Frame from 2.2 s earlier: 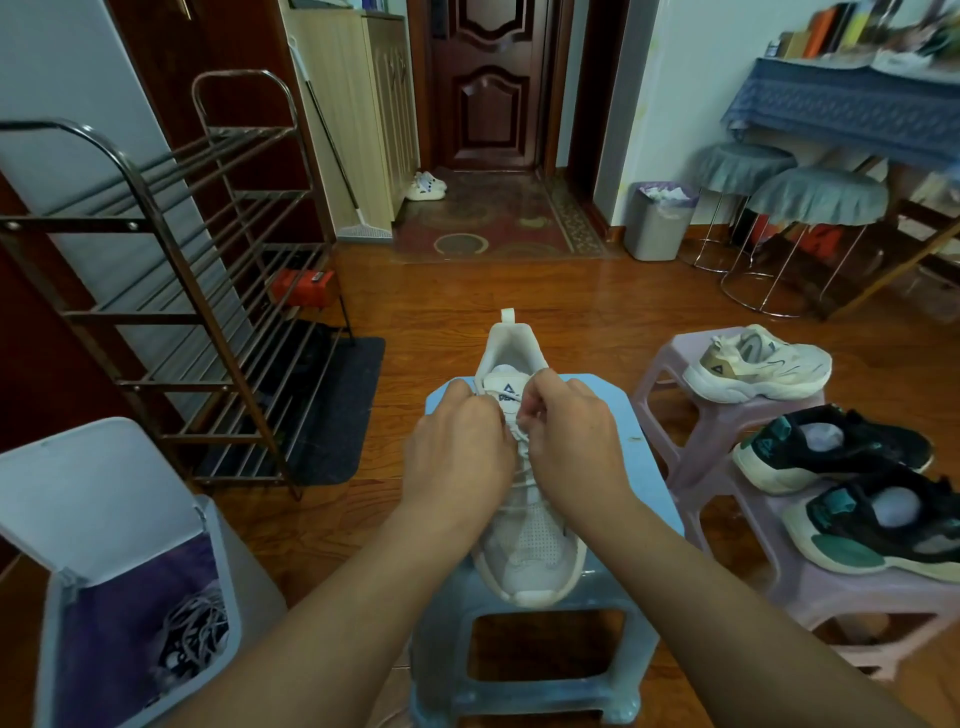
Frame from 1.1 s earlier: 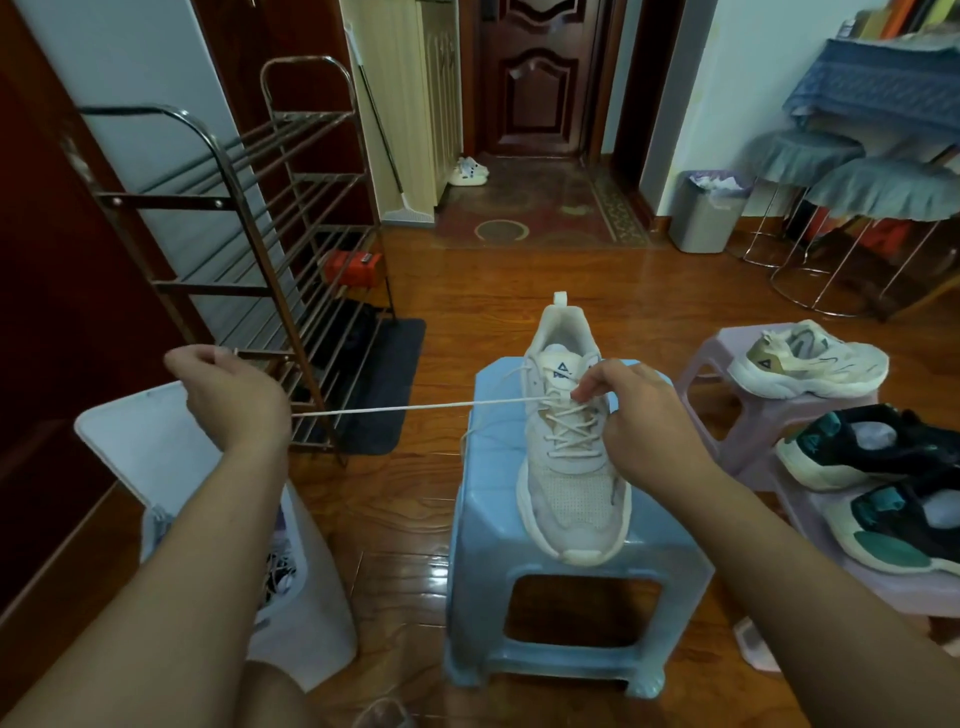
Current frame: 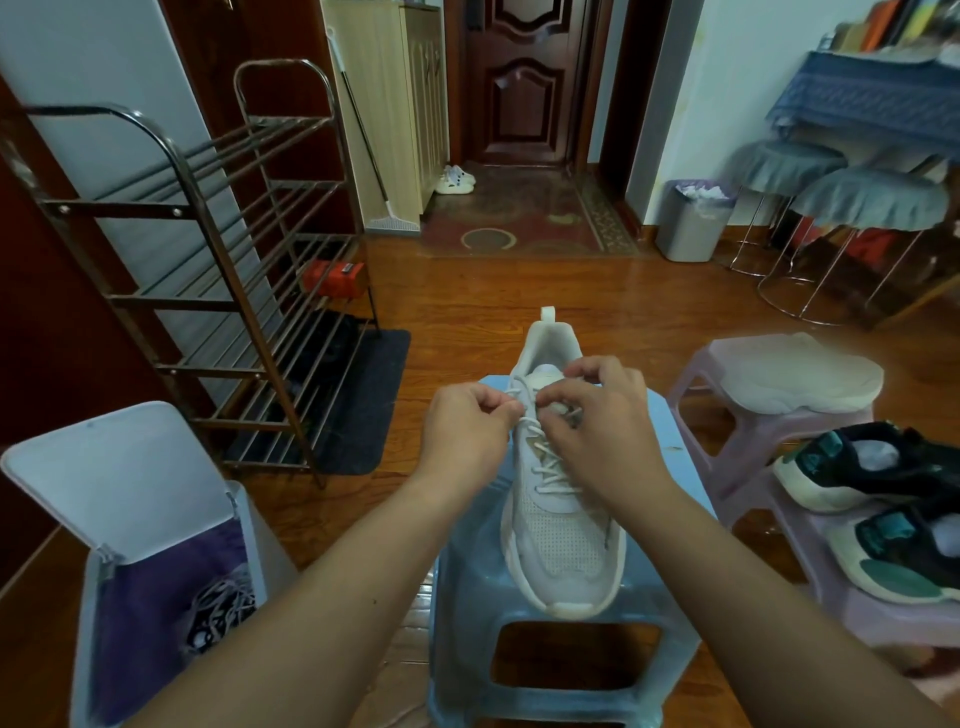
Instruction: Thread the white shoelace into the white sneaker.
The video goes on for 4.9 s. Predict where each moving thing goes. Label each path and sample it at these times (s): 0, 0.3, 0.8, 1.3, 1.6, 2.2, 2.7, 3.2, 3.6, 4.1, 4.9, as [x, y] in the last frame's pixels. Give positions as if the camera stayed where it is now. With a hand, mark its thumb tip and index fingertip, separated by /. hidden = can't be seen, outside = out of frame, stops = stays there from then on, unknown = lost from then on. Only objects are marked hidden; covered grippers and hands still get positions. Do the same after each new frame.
white shoelace: [540, 443] [543, 441] [554, 439] [560, 438] [567, 430] [562, 435] [552, 442] [555, 441] [562, 429] [564, 435] [634, 447]
left hand: [518, 399]/[522, 414] [517, 399]/[525, 415] [530, 397]/[542, 387] [552, 424]/[544, 378] [554, 425]/[546, 379] [518, 416]/[523, 412] [525, 396]/[533, 395] [506, 417]/[546, 391] [522, 394]/[520, 398] [544, 401]/[534, 413] [654, 417]/[672, 361]
right hand: [544, 405]/[535, 395] [539, 404]/[536, 393] [567, 386]/[560, 392] [589, 424]/[599, 432] [688, 372]/[695, 401] [666, 338]/[657, 364] [550, 402]/[543, 395] [569, 388]/[585, 409] [656, 351]/[626, 349] [584, 403]/[597, 412] [704, 441]/[694, 423]

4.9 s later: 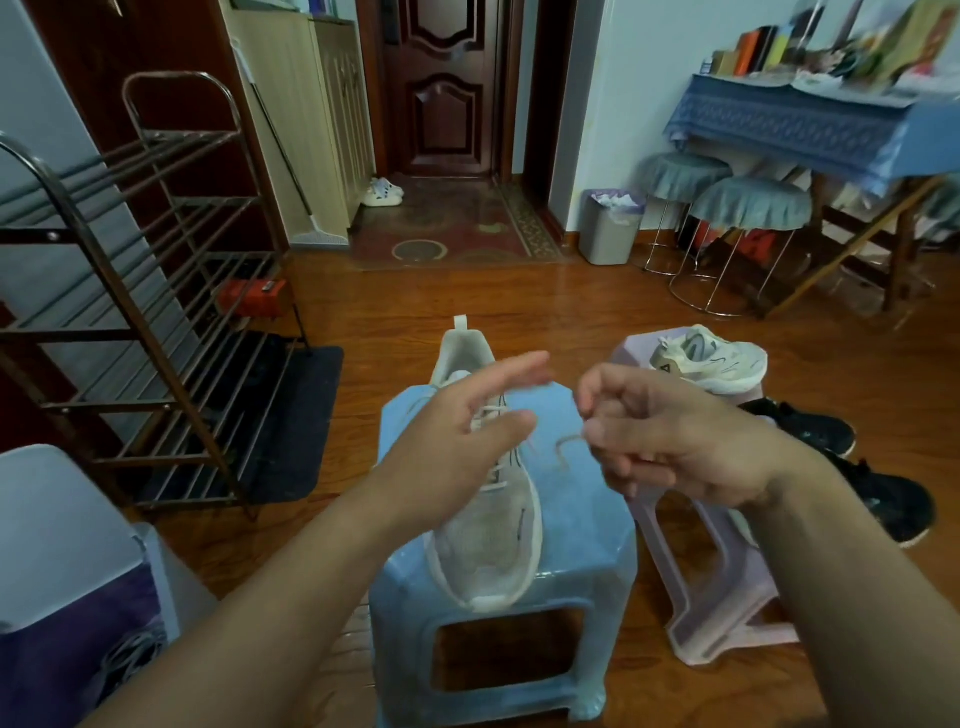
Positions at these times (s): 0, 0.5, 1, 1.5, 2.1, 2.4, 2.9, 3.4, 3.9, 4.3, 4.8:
white sneaker: [483, 503] [481, 476] [480, 480] [482, 479] [483, 479] [482, 479] [483, 479] [477, 475] stops
white shoelace: [525, 443] [473, 445] [480, 448] [482, 450] [484, 449] [485, 450] [484, 452] [485, 433] [472, 438] [479, 430] [470, 430]
left hand: [541, 414]/[557, 361] [451, 365]/[459, 370] [467, 382]/[479, 385] [470, 378]/[475, 390] [473, 379]/[479, 389] [470, 380]/[479, 391] [480, 382]/[488, 391] [477, 388]/[481, 375] [452, 369]/[439, 404] [452, 374]/[433, 408] [416, 358]/[436, 359]
right hand: [582, 431]/[576, 416] [471, 394]/[499, 390] [493, 401]/[502, 395] [490, 401]/[501, 392] [488, 400]/[501, 393] [491, 401]/[502, 393] [494, 399]/[501, 394] [616, 374]/[605, 371] [498, 395]/[504, 412] [566, 389]/[571, 388] [529, 386]/[524, 370]

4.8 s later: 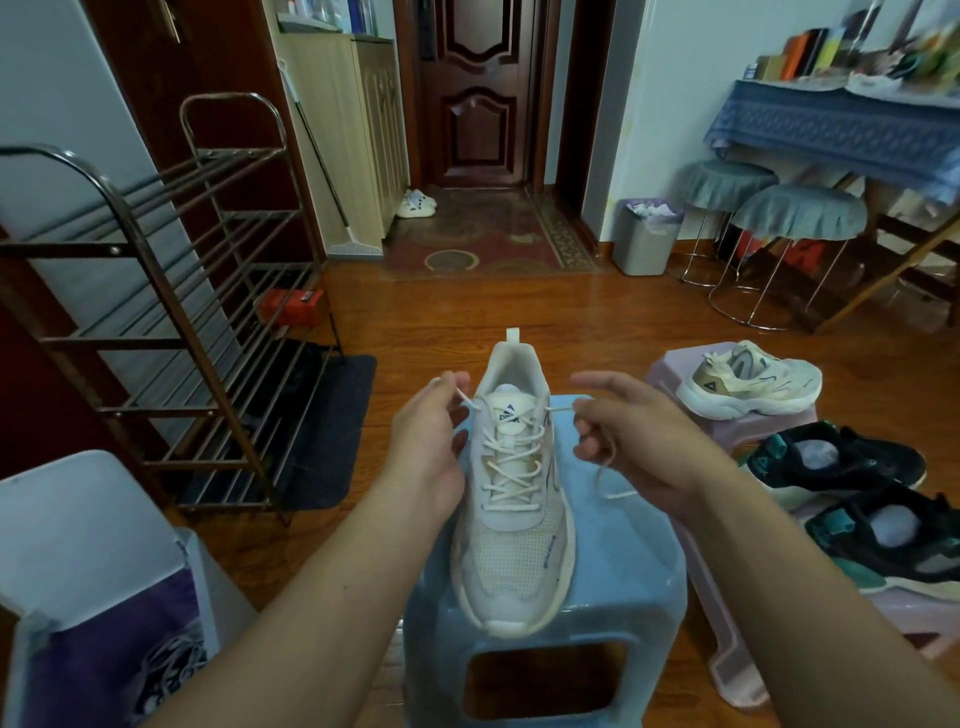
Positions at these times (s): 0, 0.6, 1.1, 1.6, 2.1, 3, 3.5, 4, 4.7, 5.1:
white shoelace: [511, 450] [515, 442] [519, 447] [517, 435] [520, 442] [523, 431] [519, 444] [514, 437] [516, 460] [512, 428]
left hand: [457, 375]/[478, 376] [539, 370]/[550, 406] [502, 401]/[524, 403] [461, 349]/[507, 390] [483, 382]/[504, 386] [534, 379]/[533, 414] [502, 398]/[508, 394] [481, 395]/[460, 405] [527, 411]/[548, 414] [533, 363]/[544, 394]
right hand: [575, 406]/[569, 389] [537, 373]/[521, 379] [537, 361]/[538, 421] [581, 344]/[566, 358] [578, 394]/[570, 392] [549, 376]/[543, 405] [524, 397]/[521, 406] [554, 384]/[553, 388] [509, 376]/[494, 362] [538, 375]/[547, 396]

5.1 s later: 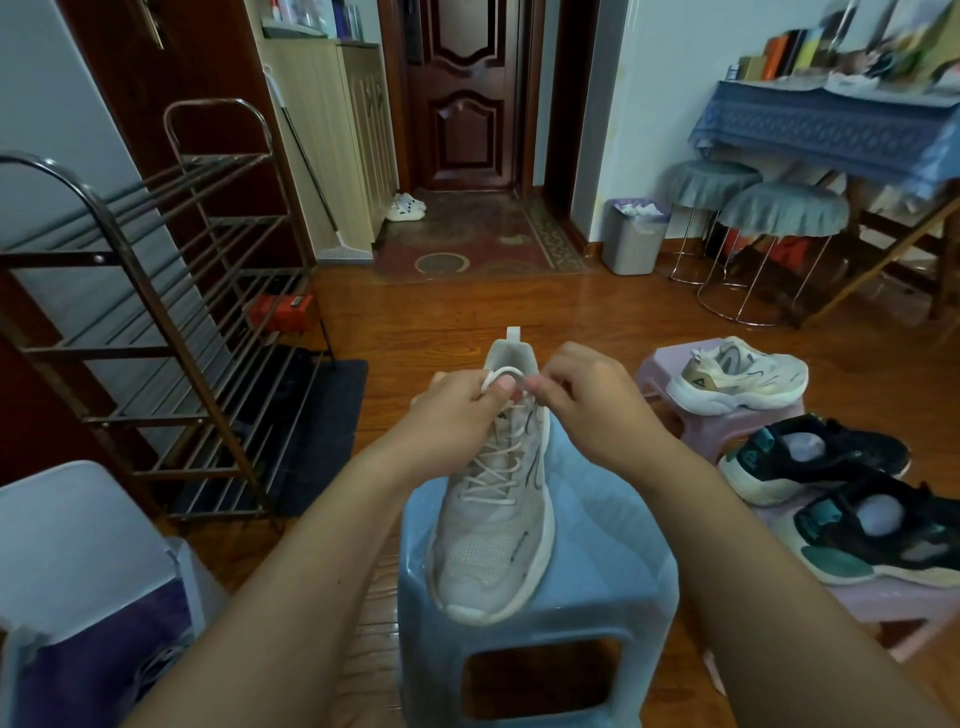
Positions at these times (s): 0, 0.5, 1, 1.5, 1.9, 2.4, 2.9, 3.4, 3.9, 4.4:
white sneaker: [494, 485] [494, 485] [494, 485] [494, 485] [494, 485] [489, 491] [502, 496] stops
left hand: [520, 363]/[532, 393] [487, 349]/[516, 397] [496, 395]/[514, 400] [475, 379]/[483, 371] [478, 396]/[457, 420] [502, 415]/[472, 414] [484, 421]/[474, 428] [496, 445]/[466, 431] [500, 474]/[471, 448] [488, 473]/[472, 451]
right hand: [526, 374]/[535, 395] [538, 356]/[520, 333] [561, 395]/[544, 396] [501, 389]/[494, 391] [542, 374]/[539, 378] [507, 417]/[519, 414] [529, 426]/[537, 417] [505, 457]/[524, 448] [522, 480]/[530, 446] [526, 478]/[536, 438]

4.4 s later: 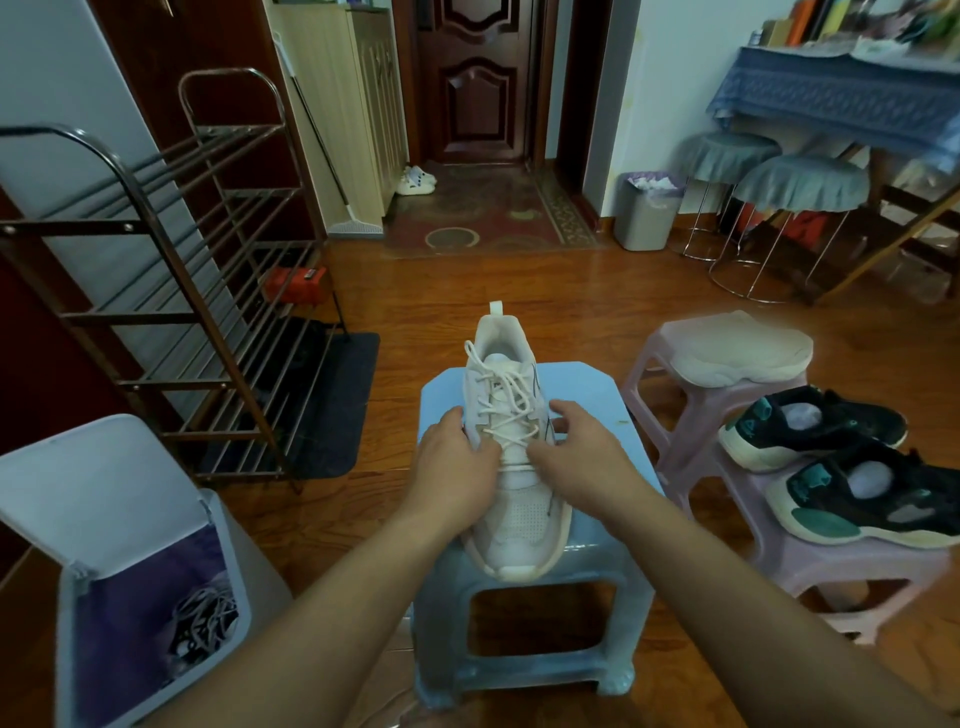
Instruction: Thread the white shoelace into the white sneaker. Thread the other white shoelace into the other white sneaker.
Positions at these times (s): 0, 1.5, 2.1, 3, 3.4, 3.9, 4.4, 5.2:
white sneaker: [510, 447] [642, 265] [713, 307] [713, 328] stops
white shoelace: [507, 402] [651, 230] [719, 284] [719, 306] stops
white sneaker: [739, 353] [766, 338] [815, 308] [550, 437] [562, 473] [560, 443] stops
left hand: [495, 429]/[480, 410] [622, 297]/[621, 268] [698, 316]/[698, 303] [449, 434]/[460, 359] [527, 494]/[493, 460] [789, 493]/[815, 465] outside unknown
right hand: [530, 434]/[540, 400] [712, 335]/[722, 326] [800, 309]/[806, 311] [648, 474]/[636, 446] [551, 492]/[576, 415] [842, 552]/[814, 507] outside outside

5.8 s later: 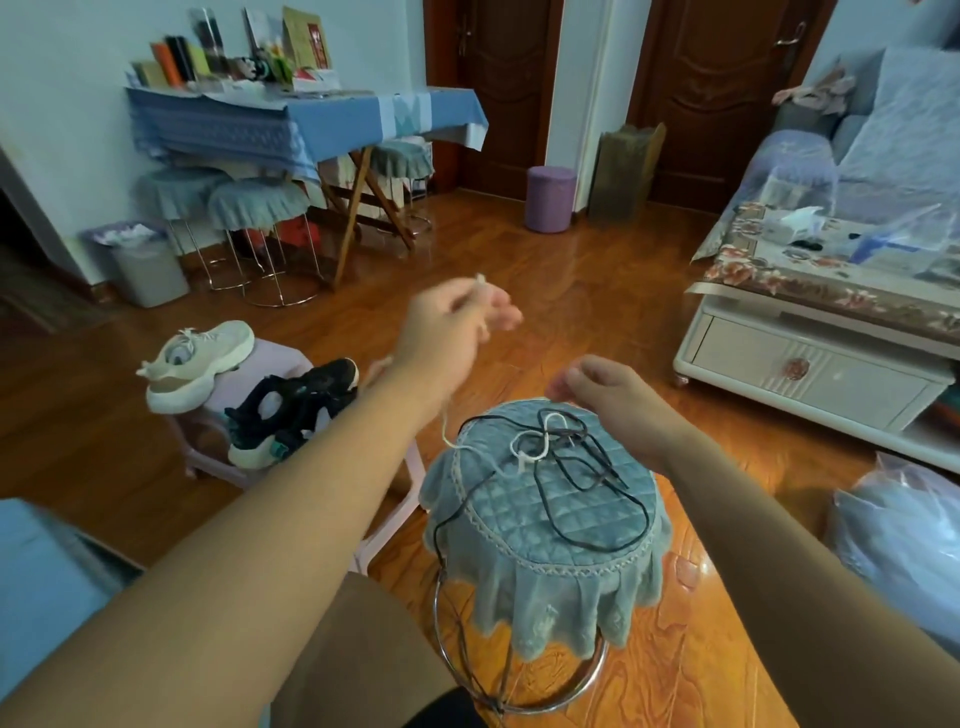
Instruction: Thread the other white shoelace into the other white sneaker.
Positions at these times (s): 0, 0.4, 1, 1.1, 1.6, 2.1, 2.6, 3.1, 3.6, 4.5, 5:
white shoelace: [468, 420] [500, 352] [491, 346] [457, 321] [479, 329] [57, 547] outside outside outside outside outside
left hand: [479, 290]/[503, 306] [393, 233]/[417, 231] [417, 334]/[433, 339] [330, 318]/[342, 319] [502, 301]/[518, 312] [73, 509]/[91, 530] outside outside outside outside outside
right hand: [561, 373]/[548, 382] [520, 398]/[509, 406] [549, 330]/[547, 353] [578, 332]/[573, 353] [521, 300]/[516, 324] [286, 366]/[253, 351] outside outside outside outside outside

